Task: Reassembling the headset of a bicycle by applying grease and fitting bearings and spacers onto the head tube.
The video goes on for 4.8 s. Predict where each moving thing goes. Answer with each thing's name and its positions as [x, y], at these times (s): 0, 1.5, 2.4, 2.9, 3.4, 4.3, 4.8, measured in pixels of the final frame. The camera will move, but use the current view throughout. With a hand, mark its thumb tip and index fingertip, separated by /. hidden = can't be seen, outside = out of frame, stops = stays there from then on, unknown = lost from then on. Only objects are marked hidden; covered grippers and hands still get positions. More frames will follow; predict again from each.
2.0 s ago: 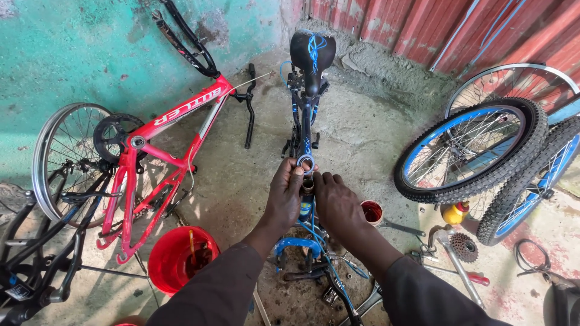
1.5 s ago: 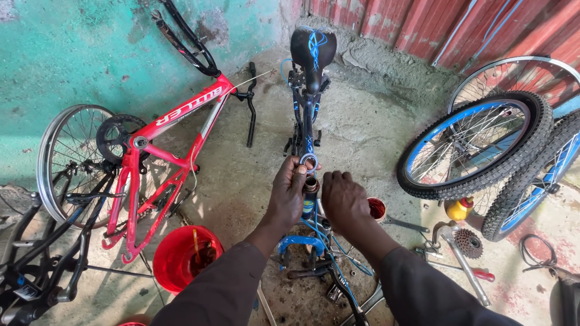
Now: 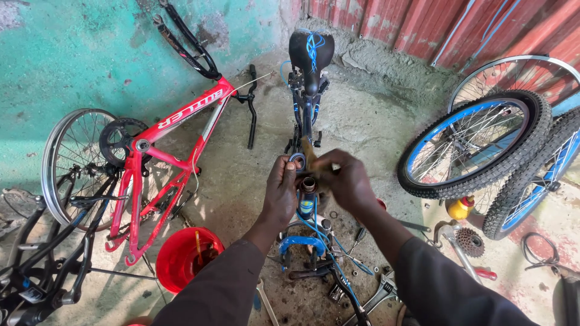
metal headset ring: [297, 162] [296, 185] [296, 185] [297, 184] [297, 184] stops
brown rag: [309, 154] hidden [284, 166] stops
black and blue bicycle frame: [306, 129] [292, 137] [290, 137] [290, 138] [291, 138] [291, 136] [290, 133]
left hand: [289, 164]/[298, 169] [311, 198]/[296, 177] [306, 198]/[304, 184] [313, 198]/[309, 192] [311, 199]/[307, 195] [315, 188]/[299, 171] [313, 188]/[300, 172]
right hand: [317, 177]/[313, 169] [298, 200]/[290, 172] [298, 197]/[279, 175] [297, 196]/[284, 175] [300, 195]/[286, 175] [300, 200]/[284, 181] [307, 191]/[289, 178]

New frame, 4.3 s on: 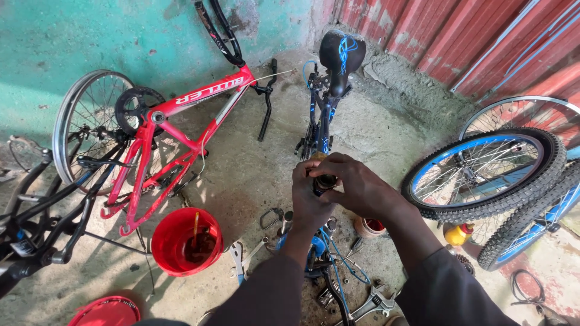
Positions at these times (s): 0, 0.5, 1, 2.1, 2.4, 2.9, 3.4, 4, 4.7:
left hand: [340, 187]/[327, 167] [337, 186]/[327, 168] [340, 186]/[336, 183] [342, 188]/[340, 185] [343, 185]/[338, 189] [347, 184]/[340, 186] [343, 186]/[344, 185] [344, 181]/[342, 182] [345, 186]/[339, 180]
right hand: [325, 196]/[312, 175] [332, 188]/[316, 172] [329, 193]/[320, 172] [331, 193]/[320, 176] [327, 191]/[329, 172] [326, 192]/[324, 176] [329, 190]/[324, 173] [327, 190]/[334, 174] [333, 194]/[322, 173]

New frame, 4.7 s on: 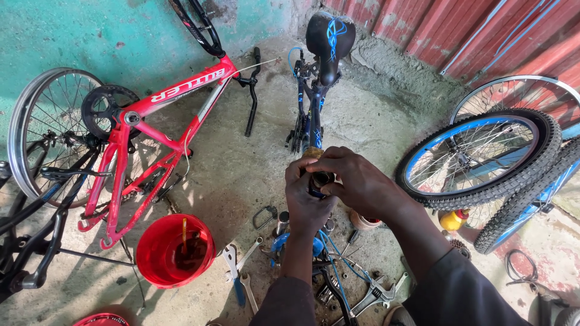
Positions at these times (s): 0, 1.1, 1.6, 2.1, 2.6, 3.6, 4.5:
brown rag: [313, 154] [313, 154] [313, 154] [317, 155] [366, 220] [364, 274] [364, 274]
left hand: [334, 182]/[327, 177] [339, 179]/[331, 179] [333, 191]/[331, 177] [326, 190]/[329, 178] [327, 185]/[313, 168] [329, 194]/[314, 177] [323, 198]/[312, 179]
right hand: [322, 192]/[309, 170] [329, 194]/[354, 190] [323, 186]/[343, 182] [340, 155]/[327, 159] [382, 221]/[380, 222] [336, 156]/[324, 151] [340, 147]/[338, 154]

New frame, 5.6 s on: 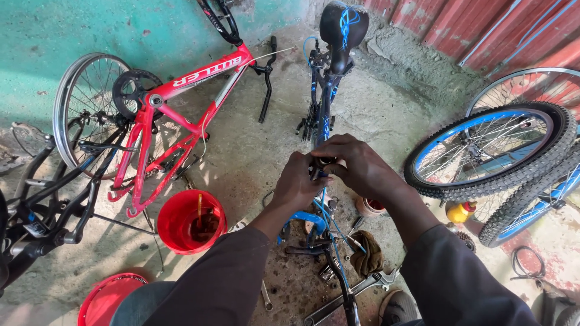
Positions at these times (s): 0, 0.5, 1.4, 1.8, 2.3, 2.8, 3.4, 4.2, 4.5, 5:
metal headset ring: [325, 161] [324, 160] [322, 161] [323, 162] [322, 160] [324, 161] [313, 163] stops
left hand: [331, 180]/[322, 170] [333, 181]/[324, 163] [327, 178]/[320, 162] [327, 178]/[323, 161] [327, 177]/[322, 159] [329, 177]/[320, 159] [303, 201]/[291, 203] [311, 200]/[295, 205] [309, 203]/[293, 206] [305, 201]/[291, 205]
right hand: [326, 168]/[312, 151] [335, 151]/[328, 156] [347, 153]/[321, 157] [351, 151]/[341, 166] [335, 168]/[316, 152] [327, 174]/[321, 157] [309, 175]/[306, 157] [314, 178]/[309, 163] [312, 182]/[305, 160] [321, 174]/[317, 163]

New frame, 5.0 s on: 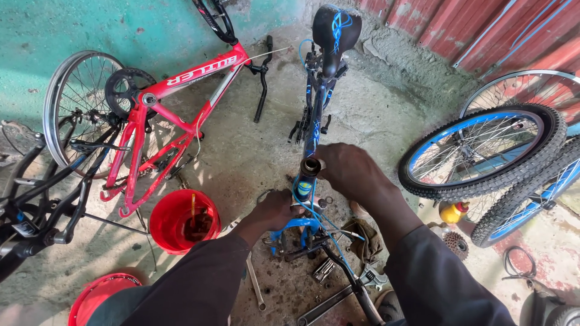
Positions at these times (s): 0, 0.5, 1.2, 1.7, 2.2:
left hand: [302, 201]/[288, 206] [302, 202]/[289, 207] [299, 202]/[287, 205] [322, 202]/[293, 162] [304, 170]/[301, 160]
right hand: [317, 175]/[313, 164] [324, 186]/[330, 175] [309, 173]/[310, 157] [308, 177]/[304, 161] [305, 177]/[293, 165]

